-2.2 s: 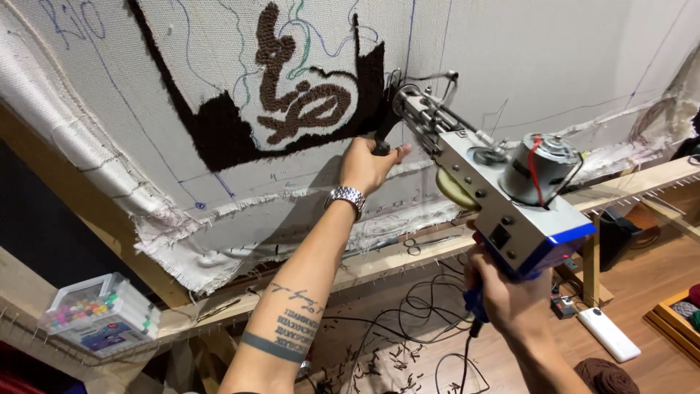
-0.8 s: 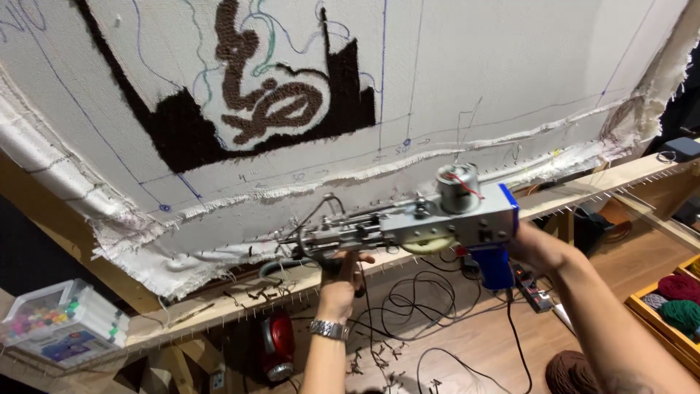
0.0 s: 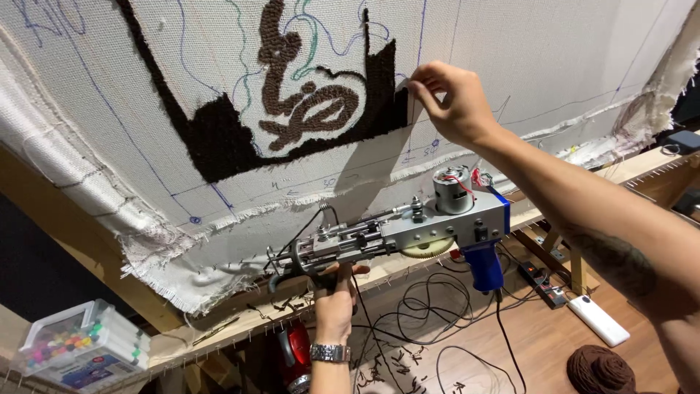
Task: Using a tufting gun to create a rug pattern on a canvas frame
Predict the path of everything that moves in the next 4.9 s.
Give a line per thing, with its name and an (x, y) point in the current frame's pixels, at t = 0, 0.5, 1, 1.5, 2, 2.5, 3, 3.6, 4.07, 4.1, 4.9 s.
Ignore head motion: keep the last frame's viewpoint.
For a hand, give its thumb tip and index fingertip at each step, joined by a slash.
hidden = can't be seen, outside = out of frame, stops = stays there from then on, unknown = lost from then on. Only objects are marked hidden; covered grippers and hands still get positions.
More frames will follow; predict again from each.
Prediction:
silver and blue tufting gun: (427, 230) (452, 245) (433, 235) (391, 244) (412, 224) (445, 240) (444, 243) (454, 236) (534, 198) (541, 197) (529, 213)
left hand: (347, 275)/(345, 263) (371, 267)/(382, 268) (355, 269)/(373, 276) (327, 294)/(323, 334) (345, 272)/(359, 271) (372, 272)/(378, 268) (371, 276)/(374, 270) (379, 273)/(389, 271) (425, 222)/(433, 218) (433, 217)/(439, 211) (415, 246)/(419, 251)
right hand: (410, 85)/(407, 85) (433, 101)/(434, 109) (401, 86)/(404, 92) (425, 84)/(426, 81) (404, 87)/(404, 83) (437, 89)/(444, 101) (410, 105)/(399, 93) (470, 112)/(455, 99) (638, 230)/(571, 219) (634, 239)/(577, 222) (670, 378)/(558, 380)

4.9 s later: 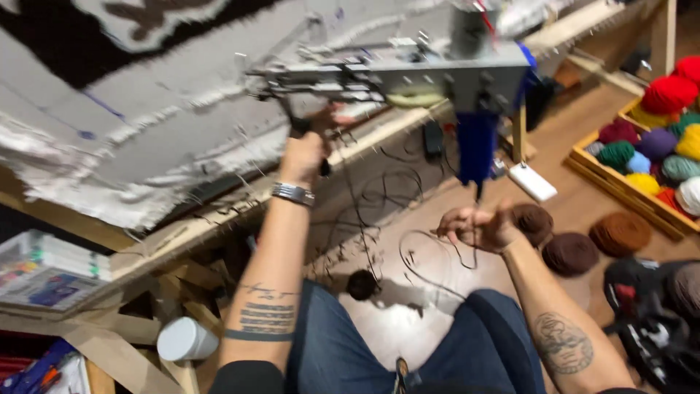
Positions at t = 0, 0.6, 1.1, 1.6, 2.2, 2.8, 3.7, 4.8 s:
silver and blue tufting gun: (427, 79) (337, 86) (363, 96) (337, 88) (353, 81) (370, 56) (404, 72) (438, 45)
small dark brown yarn ball: (362, 286) (362, 286) (362, 286) (362, 286) (378, 248) (383, 263) stops
left hand: (323, 131)/(329, 135) (277, 117)/(287, 116) (307, 116)/(318, 109) (270, 116)/(286, 109) (289, 122)/(299, 117) (288, 113)/(304, 109) (320, 139)/(333, 128) (324, 59)/(307, 90)
right hand: (513, 201)/(439, 221) (563, 202)/(560, 216) (393, 257)/(394, 235) (413, 210)/(415, 230) (410, 99)/(401, 106) (407, 195)/(400, 189) (429, 119)/(435, 124) (443, 129)/(445, 115)

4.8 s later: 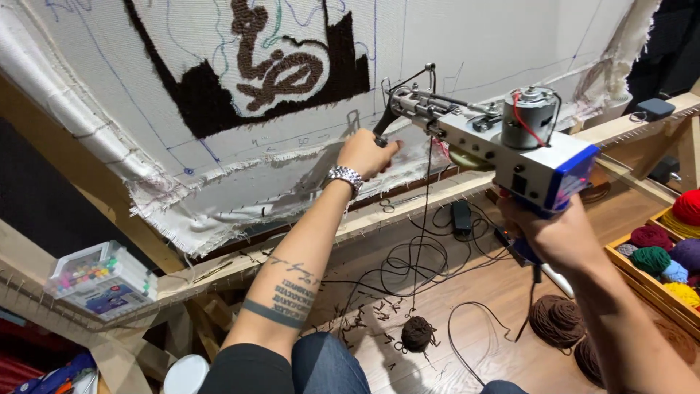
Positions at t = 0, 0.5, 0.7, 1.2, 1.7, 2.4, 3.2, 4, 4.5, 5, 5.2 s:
silver and blue tufting gun: (498, 144) (484, 146) (483, 145) (479, 143) (481, 146) (449, 139) (422, 150) (416, 148) (415, 147) (416, 143) (416, 140)
left hand: (402, 143)/(385, 163) (383, 144)/(376, 162) (383, 141)/(376, 161) (386, 143)/(377, 162) (382, 143)/(373, 162) (371, 133)/(354, 144) (339, 116)/(332, 119) (334, 109)/(327, 113) (331, 99)/(323, 102) stops
right hand: (499, 206)/(501, 196) (486, 196)/(497, 201) (481, 193)/(487, 197) (476, 194)/(484, 199) (475, 193)/(479, 199) (445, 194)/(450, 194) (403, 189)/(405, 196) (403, 194)/(405, 184) (433, 190)/(412, 181) (436, 185)/(413, 183) (428, 182)/(408, 182)

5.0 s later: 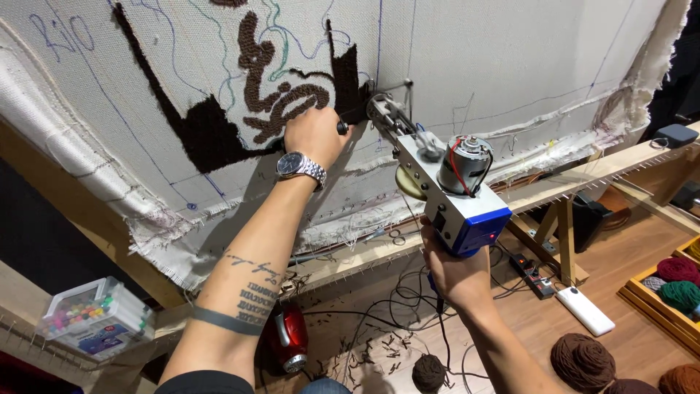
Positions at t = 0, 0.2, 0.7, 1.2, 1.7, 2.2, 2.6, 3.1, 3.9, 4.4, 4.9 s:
silver and blue tufting gun: (437, 181) (438, 178) (440, 170) (459, 180) (515, 215) (547, 233) (574, 250) (572, 249) (537, 238) (522, 232) (529, 227)
left hand: (345, 133)/(336, 136) (346, 131)/(336, 135) (345, 123)/(334, 129) (369, 136)/(352, 146) (446, 202)/(448, 190) (454, 210)/(467, 193) (490, 239)/(480, 240) (402, 138)/(387, 135) (417, 199)/(413, 189) (434, 243)/(434, 241) (440, 245)/(435, 248)
right hand: (459, 226)/(434, 222) (452, 223)/(429, 223) (432, 220)/(427, 223) (434, 238)/(443, 239) (509, 275)/(509, 273) (549, 306)/(547, 275) (554, 310)/(579, 332) (550, 304)/(571, 329) (529, 293)/(514, 270) (531, 295)/(529, 294) (540, 290)/(546, 291)

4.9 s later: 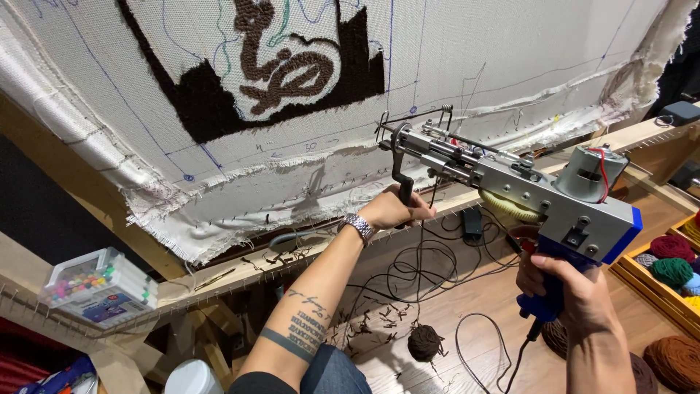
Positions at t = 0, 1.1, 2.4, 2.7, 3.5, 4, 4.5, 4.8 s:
silver and blue tufting gun: (525, 197) (522, 166) (481, 158) (460, 161) (455, 160) (451, 154) (449, 149) (449, 145)
left hand: (435, 216)/(430, 219) (438, 169)/(433, 169) (400, 153)/(392, 166) (378, 139)/(364, 153) (364, 129)/(349, 142) (359, 120)/(345, 136) (356, 112)/(341, 125) (352, 107)/(341, 118)
right hand: (532, 258)/(537, 260) (526, 228)/(532, 230) (481, 214)/(483, 209) (467, 219)/(472, 222) (439, 215)/(431, 213) (437, 213)/(430, 229) (432, 208)/(426, 222) (431, 205)/(425, 220)

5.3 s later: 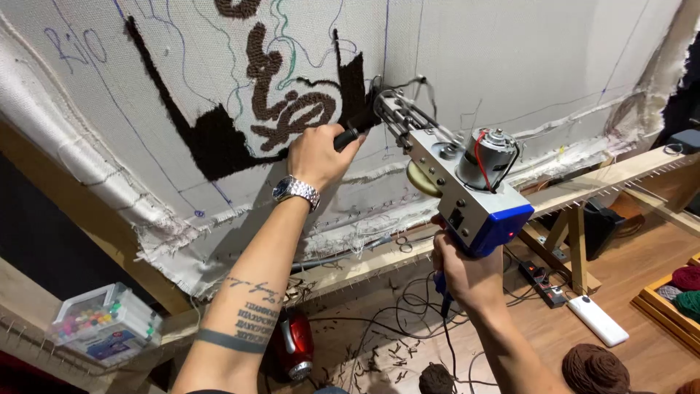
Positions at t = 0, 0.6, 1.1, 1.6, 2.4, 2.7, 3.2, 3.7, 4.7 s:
silver and blue tufting gun: (453, 178) (491, 190) (536, 215) (517, 212) (503, 208) (504, 213) (490, 203) (457, 201) (454, 197)
left hand: (359, 142)/(347, 150) (424, 187)/(398, 171) (465, 189)/(462, 190) (458, 217)/(449, 216) (454, 221)/(445, 220) (454, 222)/(446, 218) (451, 217)/(442, 207) (418, 205)/(401, 179) (414, 187)/(391, 163)
right hand: (436, 240)/(431, 255) (464, 264)/(461, 266) (523, 284)/(524, 271) (516, 284)/(519, 288) (502, 275)/(505, 291) (502, 280)/(505, 296) (494, 268)/(496, 272) (451, 262)/(450, 274) (435, 252)/(433, 264)

